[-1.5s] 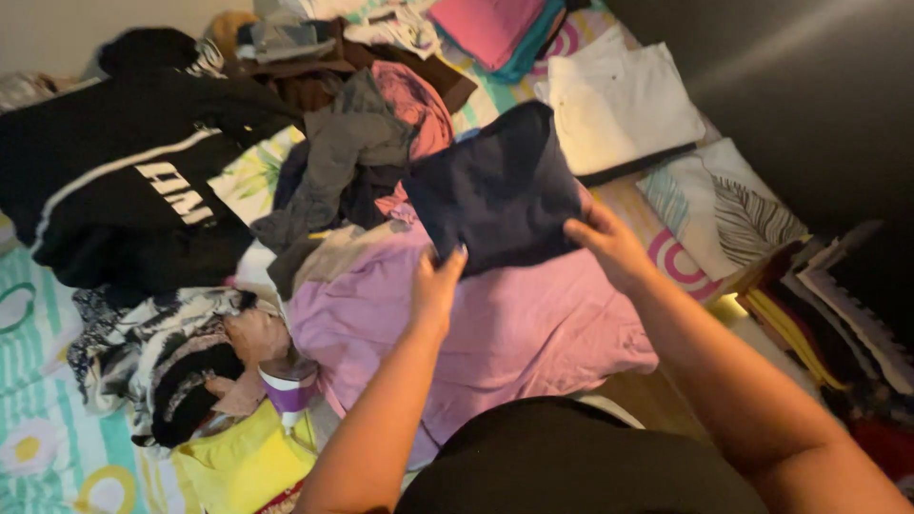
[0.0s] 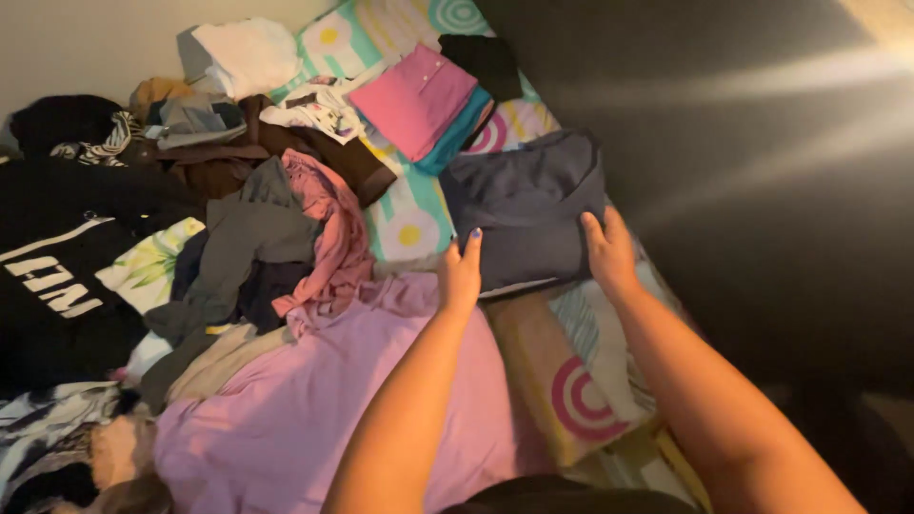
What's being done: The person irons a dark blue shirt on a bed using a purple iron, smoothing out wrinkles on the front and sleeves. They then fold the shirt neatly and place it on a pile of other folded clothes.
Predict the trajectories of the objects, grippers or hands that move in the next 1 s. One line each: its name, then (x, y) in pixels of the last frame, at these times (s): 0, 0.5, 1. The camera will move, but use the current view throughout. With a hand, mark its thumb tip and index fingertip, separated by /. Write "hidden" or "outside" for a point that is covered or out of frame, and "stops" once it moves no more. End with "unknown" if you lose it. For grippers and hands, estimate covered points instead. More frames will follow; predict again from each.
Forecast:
folded dark blue shirt: (524, 214) (514, 232) (515, 223)
left hand: (478, 233)/(473, 242) (474, 244)/(466, 244) (498, 266)/(480, 228)
right hand: (582, 216)/(586, 212) (563, 225)/(569, 217) (511, 262)/(518, 222)

